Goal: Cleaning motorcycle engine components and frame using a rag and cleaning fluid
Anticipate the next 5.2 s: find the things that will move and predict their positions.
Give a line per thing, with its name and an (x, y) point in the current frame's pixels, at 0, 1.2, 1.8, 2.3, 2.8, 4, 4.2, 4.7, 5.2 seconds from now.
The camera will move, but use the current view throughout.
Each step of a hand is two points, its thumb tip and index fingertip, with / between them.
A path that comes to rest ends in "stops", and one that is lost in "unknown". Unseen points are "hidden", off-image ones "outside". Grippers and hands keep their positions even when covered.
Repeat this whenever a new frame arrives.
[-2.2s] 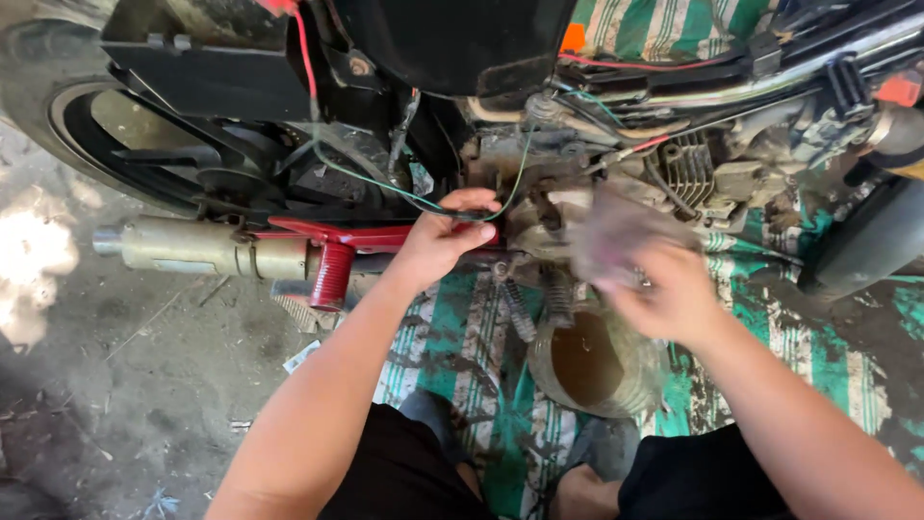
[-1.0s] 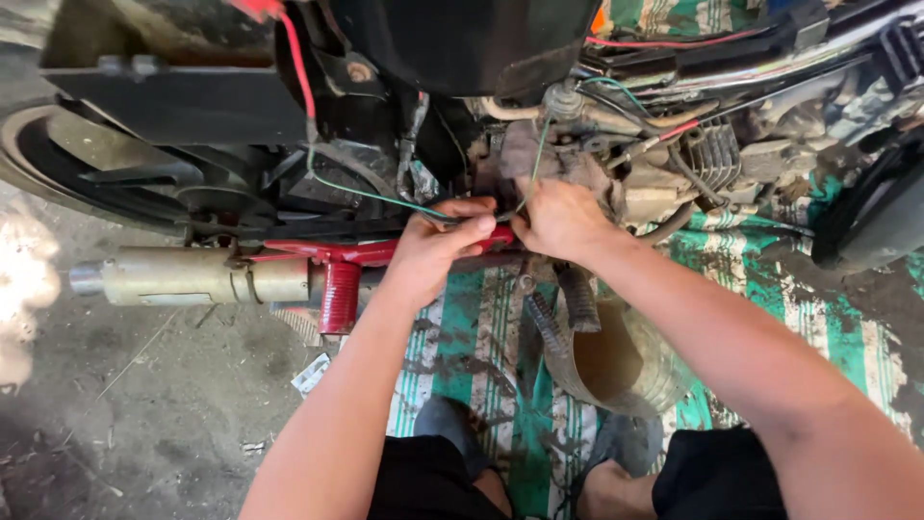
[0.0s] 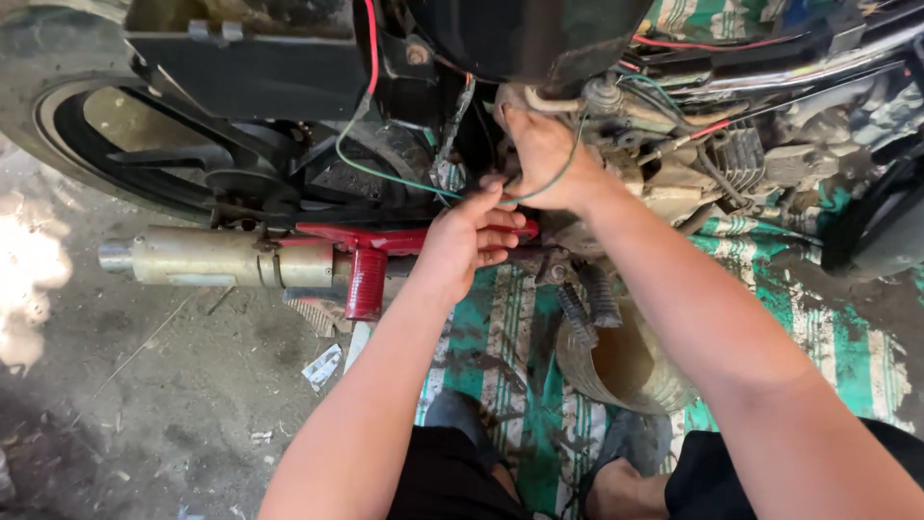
gray-purple rag: (513, 123) (540, 123) (589, 156) (545, 113) (537, 127) (585, 141) (584, 145) (597, 149) (806, 282)
thin green wire: (440, 192) (444, 190) (456, 194) (436, 183) (444, 177) (436, 185) (445, 176) (446, 173) (466, 179)
left hand: (500, 187)/(515, 207) (507, 186)/(521, 214) (509, 193)/(525, 216) (493, 178)/(515, 207) (486, 162)/(516, 191) (490, 188)/(507, 209) (486, 176)/(508, 195) (477, 164)/(499, 183) (636, 258)/(633, 239)
right hand: (498, 188)/(502, 128) (523, 183)/(519, 141) (554, 200)/(554, 175) (523, 151)/(522, 119) (526, 163)/(524, 154) (517, 177)/(554, 116) (515, 150)/(565, 99) (552, 166)/(556, 170) (855, 235)/(834, 253)

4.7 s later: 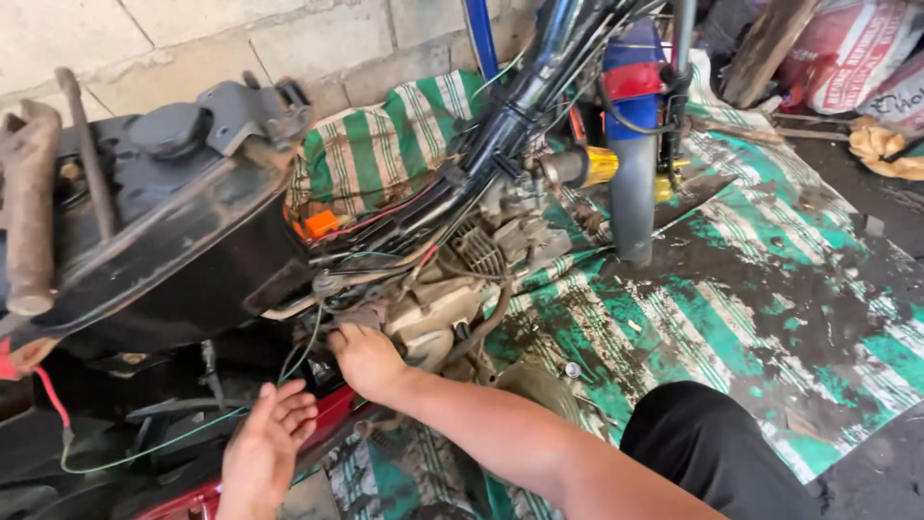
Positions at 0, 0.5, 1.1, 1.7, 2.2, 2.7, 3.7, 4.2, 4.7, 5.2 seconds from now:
gray-purple rag: (364, 315) (484, 363) (528, 391) (474, 440) (488, 423) (537, 333) (464, 318) (430, 277) (438, 269) (429, 268)
left hand: (264, 386)/(301, 383) (376, 410)/(376, 392) (523, 416)/(495, 383) (476, 398)/(469, 386) (445, 401)/(445, 397) (355, 301)/(371, 312) (349, 294)/(366, 298) (350, 293)/(370, 288) stops
right hand: (335, 347)/(341, 347) (485, 320)/(493, 331) (545, 380)/(521, 392) (493, 397)/(494, 385) (488, 397)/(475, 386) (547, 293)/(529, 290) (459, 369)/(459, 344) (424, 334)/(415, 299) (423, 309)/(409, 288) (414, 310)/(404, 289)

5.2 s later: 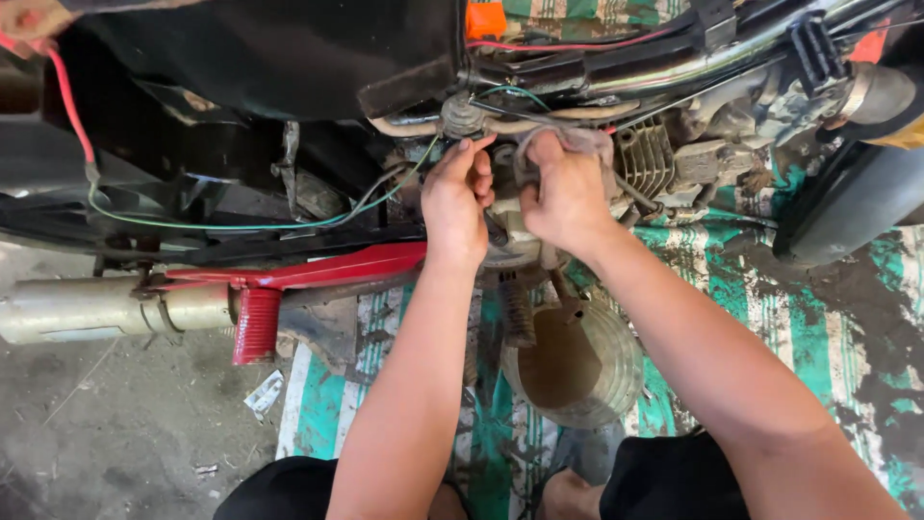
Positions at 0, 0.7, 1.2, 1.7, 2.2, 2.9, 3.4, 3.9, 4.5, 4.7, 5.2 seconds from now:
gray-purple rag: (577, 147) (589, 165) (584, 158) (663, 170) (614, 54) (573, 49) (525, 57) (511, 51) (516, 55) stops
left hand: (468, 139)/(490, 133) (467, 140)/(490, 137) (462, 142)/(484, 137) (465, 145)/(482, 142) (458, 153)/(474, 151) (457, 147)/(474, 153) (458, 146)/(465, 162) (455, 153)/(467, 157) (460, 150)/(476, 159) stops
right hand: (529, 191)/(533, 159) (499, 208)/(525, 172) (532, 207)/(543, 165) (692, 164)/(686, 134) (616, 128)/(583, 102) (595, 120)/(571, 104) (546, 159)/(522, 114) (562, 136)/(528, 103) (560, 120)/(551, 101) (549, 105)/(549, 99) (586, 140)/(578, 121)

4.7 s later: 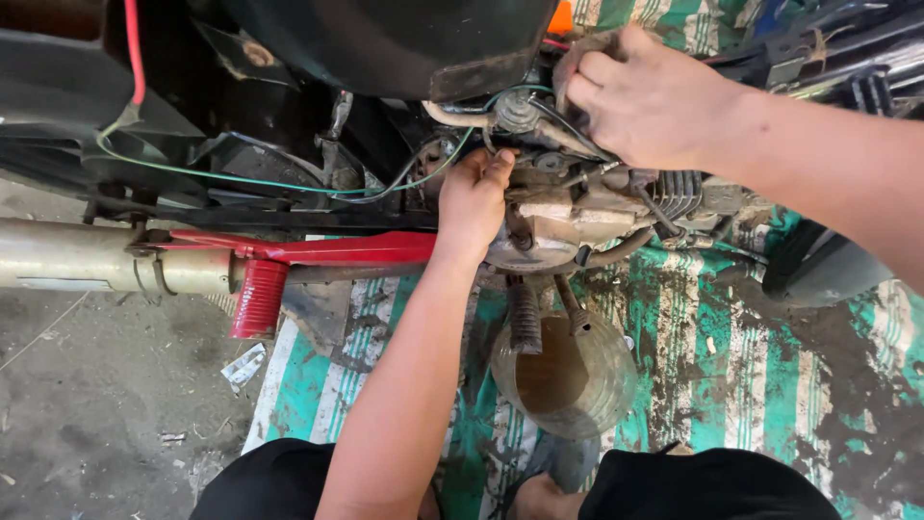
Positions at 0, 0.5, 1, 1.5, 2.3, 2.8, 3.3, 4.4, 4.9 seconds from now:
gray-purple rag: (580, 61) (579, 66) (861, 226) (663, 347) (547, 316) (486, 238) (498, 180) (505, 186) (536, 181)
left hand: (505, 152)/(516, 163) (505, 150)/(516, 156) (524, 213)/(520, 189) (441, 348)/(459, 319) (533, 334)/(526, 255) (512, 203)/(482, 180) (500, 178)/(474, 175) (505, 205)/(513, 188) (532, 204)/(553, 195)
right hand: (609, 117)/(610, 112) (637, 158)/(633, 138) outside (774, 339)/(705, 305) (548, 306)/(572, 267) (683, 340)/(673, 308) (702, 343)/(694, 308) (693, 337)/(682, 308) (668, 346)/(650, 313)

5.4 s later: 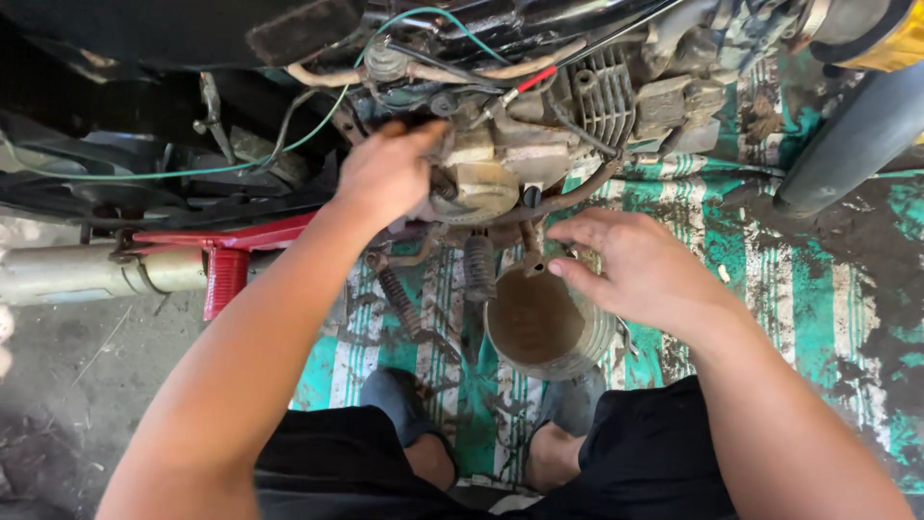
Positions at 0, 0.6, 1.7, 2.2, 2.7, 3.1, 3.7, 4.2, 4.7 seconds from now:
gray-purple rag: (430, 147) (378, 182) (439, 170) (392, 194) (530, 270) (561, 220) (429, 157) (431, 158) (438, 155)
left hand: (424, 161)/(450, 130) (368, 175)/(375, 168) (451, 159)/(453, 145) (366, 174)/(367, 180) (465, 309)/(493, 247) (481, 309)/(496, 257) (446, 271)/(449, 264) (465, 298)/(450, 287) (469, 292)/(458, 270)
right hand: (555, 260)/(547, 234) (567, 262)/(558, 232) (559, 267)/(551, 232) (557, 291)/(555, 259) (554, 244)/(541, 245) (612, 195)/(601, 156) (424, 215)/(437, 144) (438, 221)/(454, 156) (469, 206)/(467, 170)

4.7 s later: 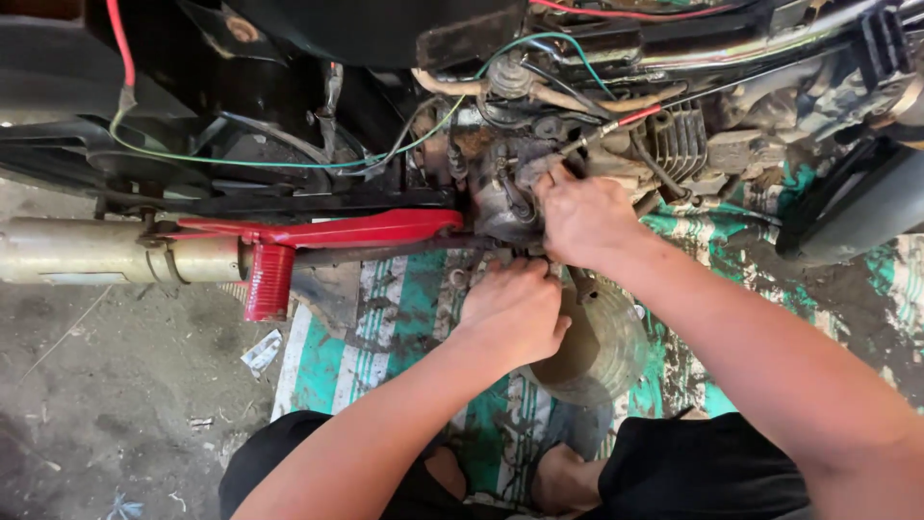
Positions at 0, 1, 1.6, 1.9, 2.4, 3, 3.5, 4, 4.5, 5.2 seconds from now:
gray-purple rag: (523, 176) (530, 187) (533, 176) (544, 187) (574, 140) (574, 140) (649, 205) (599, 219) (632, 110) (683, 153)
left hand: (563, 323)/(543, 297) (569, 332)/(546, 325) (569, 334)/(560, 306) (570, 348)/(556, 326) (575, 339)/(576, 312) (572, 343)/(574, 312) (582, 349)/(581, 328) (585, 338)/(585, 302) (590, 330)/(592, 300) (579, 336)/(586, 316)
right hand: (549, 231)/(549, 196) (542, 248)/(546, 220) (544, 233)/(542, 197) (571, 250)/(562, 221) (558, 206)/(548, 170) (554, 175)/(547, 161) (660, 231)/(696, 183) (592, 142)/(557, 95) (635, 152)/(641, 73) (747, 146)/(764, 144)

